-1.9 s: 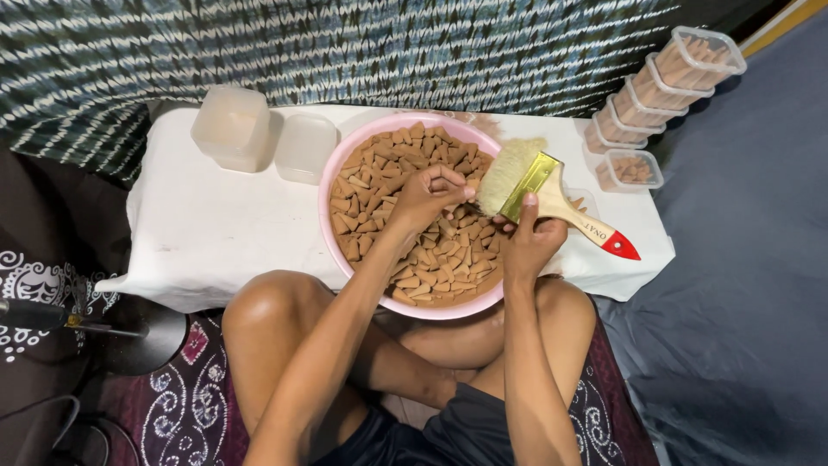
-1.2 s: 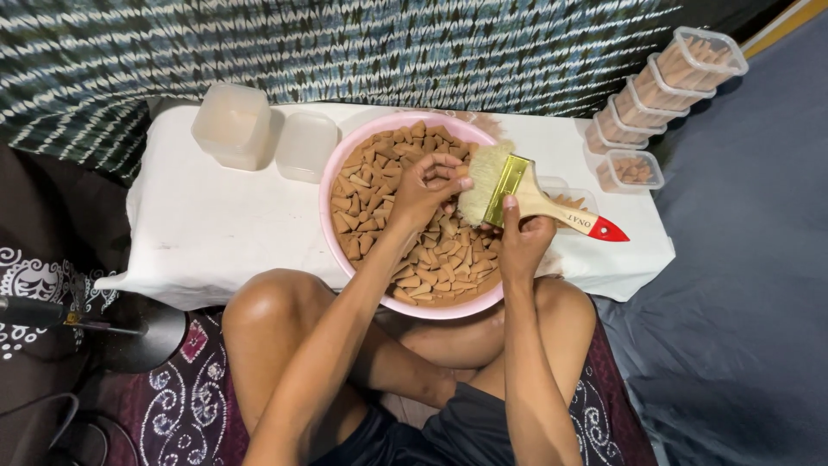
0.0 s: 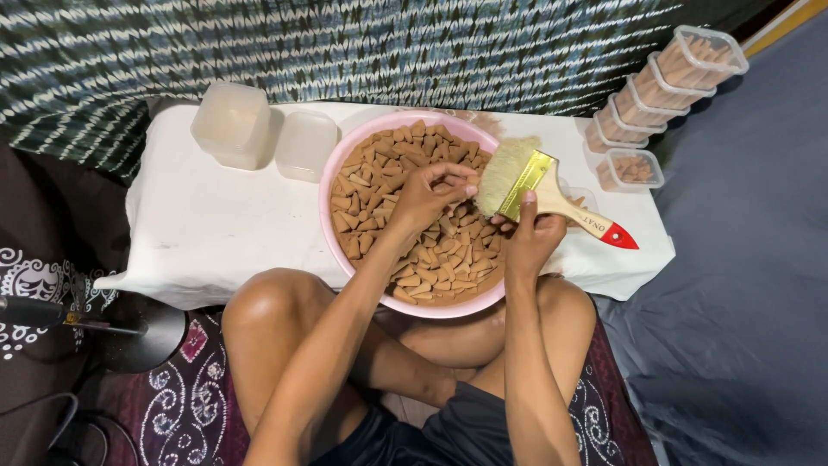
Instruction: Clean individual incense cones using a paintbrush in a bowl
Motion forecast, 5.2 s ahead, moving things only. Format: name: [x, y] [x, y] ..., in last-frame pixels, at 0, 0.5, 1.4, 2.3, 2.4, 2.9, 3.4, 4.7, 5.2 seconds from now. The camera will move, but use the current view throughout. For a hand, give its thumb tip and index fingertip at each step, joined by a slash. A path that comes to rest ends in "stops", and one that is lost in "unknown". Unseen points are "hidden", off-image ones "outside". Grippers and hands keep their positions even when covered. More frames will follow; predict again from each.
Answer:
left hand: [476, 186]/[471, 172] [474, 188]/[472, 171] [466, 179]/[469, 166] [469, 176]/[466, 159] [474, 184]/[469, 165] [464, 168]/[470, 158] [464, 173]/[471, 172] [474, 178]/[475, 170] [475, 187]/[473, 170]

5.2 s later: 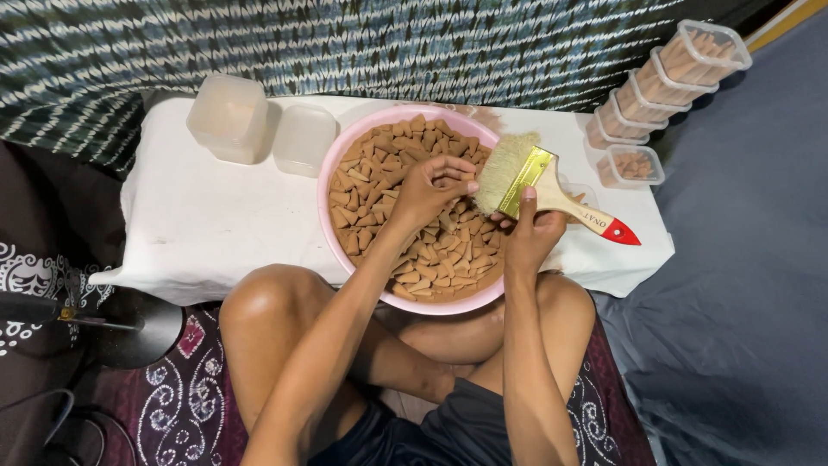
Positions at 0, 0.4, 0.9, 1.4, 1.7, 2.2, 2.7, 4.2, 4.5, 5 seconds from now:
wide paintbrush with red-tipped wooden handle: [547, 189] [549, 191] [548, 190] [549, 190] [531, 190] [535, 190] [530, 191] [536, 189] [552, 190] [555, 184]
small brown incense cone: [470, 177] [472, 184] [472, 183] [474, 175] [463, 162] [466, 166] [462, 161] [468, 167] [475, 177] [485, 155]
left hand: [476, 184]/[473, 166] [478, 187]/[469, 172] [478, 194]/[471, 177] [472, 180]/[471, 165] [456, 164]/[462, 151] [468, 171]/[464, 156] [456, 163]/[463, 150] [464, 167]/[466, 153] [477, 181]/[476, 171] [486, 157]/[484, 150]

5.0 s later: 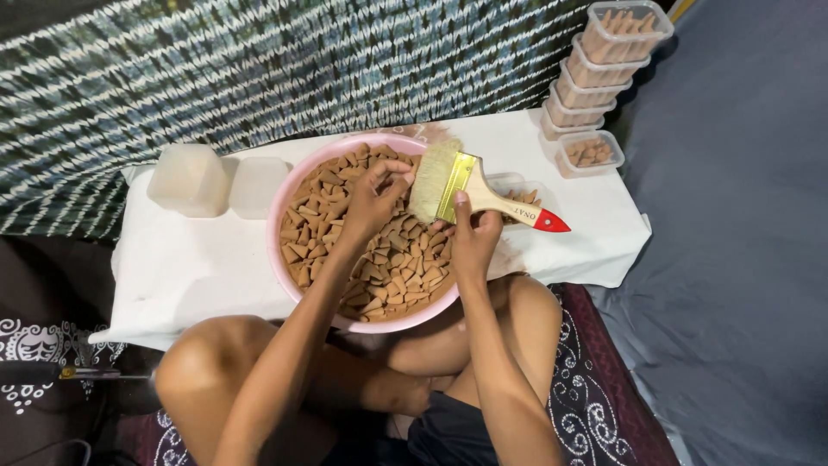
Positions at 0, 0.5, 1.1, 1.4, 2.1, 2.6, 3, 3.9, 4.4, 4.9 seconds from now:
wide paintbrush with red-tipped wooden handle: [477, 192] [611, 185] [609, 191] [601, 194] [592, 195] [560, 177] [484, 178] [473, 178] [488, 173] [429, 185]
small brown incense cone: [410, 175] [521, 190] hidden hidden hidden hidden hidden hidden hidden hidden
small brown incense cone: hidden hidden hidden hidden hidden hidden hidden hidden [400, 184] [363, 181]
left hand: [410, 177]/[410, 170] [520, 199]/[524, 185] [519, 214]/[519, 204] [517, 217]/[515, 211] [522, 212]/[515, 211] [409, 165]/[415, 164] [414, 211]/[416, 198] [417, 206]/[415, 204] [394, 185]/[398, 171] [357, 178]/[367, 168]
right hand: [462, 193]/[466, 192] [598, 179]/[595, 176] [604, 184]/[607, 180] [595, 187]/[599, 184] [583, 186]/[586, 181] [539, 175]/[553, 166] [469, 179]/[483, 171] [457, 186]/[461, 208] [470, 176]/[477, 179] [403, 191]/[423, 196]

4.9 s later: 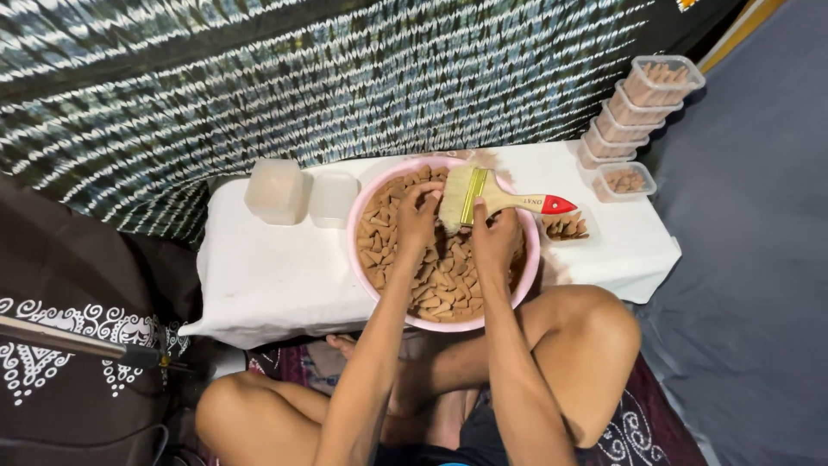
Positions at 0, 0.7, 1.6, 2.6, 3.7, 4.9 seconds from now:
wide paintbrush with red-tipped wooden handle: [495, 198] [477, 219] [457, 180] [470, 155] [485, 191] [478, 147]
small brown incense cone: [437, 193] hidden [411, 195] [418, 194] [424, 198] [423, 180]
left hand: [433, 190]/[441, 182] [415, 249]/[416, 240] [411, 201]/[407, 189] [422, 199]/[415, 188] [426, 199]/[426, 188] [423, 182]/[417, 173]
right hand: [474, 202]/[487, 208] [461, 224]/[471, 226] [450, 187]/[456, 190] [453, 164]/[458, 168] [470, 194]/[477, 204] [469, 159]/[472, 164]

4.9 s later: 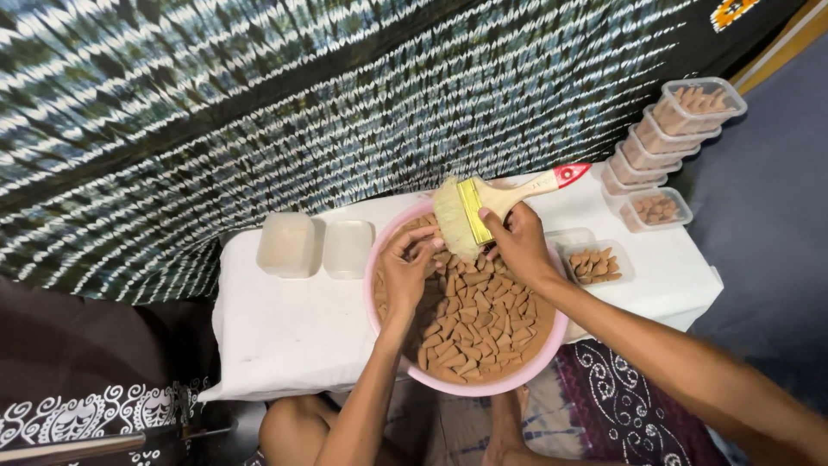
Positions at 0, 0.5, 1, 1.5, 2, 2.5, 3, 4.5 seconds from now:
wide paintbrush with red-tipped wooden handle: [497, 201] [514, 221] [505, 221] [492, 232] [518, 204] [528, 209] [532, 213] [541, 215]
small brown incense cone: [439, 237] [446, 241] [451, 244] [441, 237] [453, 231] [458, 229] stops
left hand: [439, 241]/[432, 228] [446, 248]/[444, 234] [452, 248]/[448, 231] [448, 238]/[444, 225] [459, 235]/[448, 223] [454, 234]/[457, 221] [461, 234]/[459, 218] [462, 235]/[464, 226]
right hand: [488, 216]/[491, 217] [496, 233]/[499, 235] [496, 245]/[495, 236] [473, 246]/[480, 233] [504, 220]/[512, 220] [523, 228]/[524, 222] [522, 230]/[524, 232] [522, 225]/[522, 231]

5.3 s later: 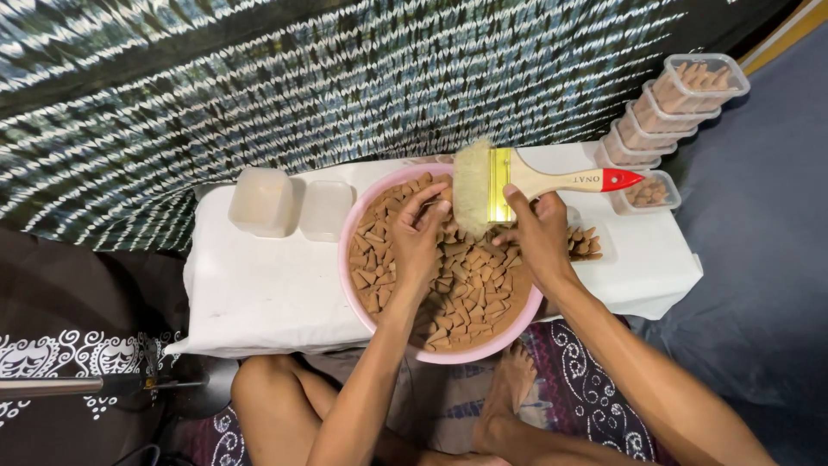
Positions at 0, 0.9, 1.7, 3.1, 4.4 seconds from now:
wide paintbrush with red-tipped wooden handle: [529, 183] [528, 184] [523, 190] [507, 201] [676, 207]
small brown incense cone: [448, 195] [446, 196] [448, 209] [442, 214] [575, 239]
left hand: [444, 205]/[442, 185] [444, 204]/[445, 187] [452, 219]/[447, 199] [450, 214]/[446, 210] [567, 246]/[575, 240]
right hand: [516, 198]/[517, 202] [512, 202]/[517, 196] [510, 208]/[514, 207] [486, 214]/[489, 211] [655, 201]/[655, 198]

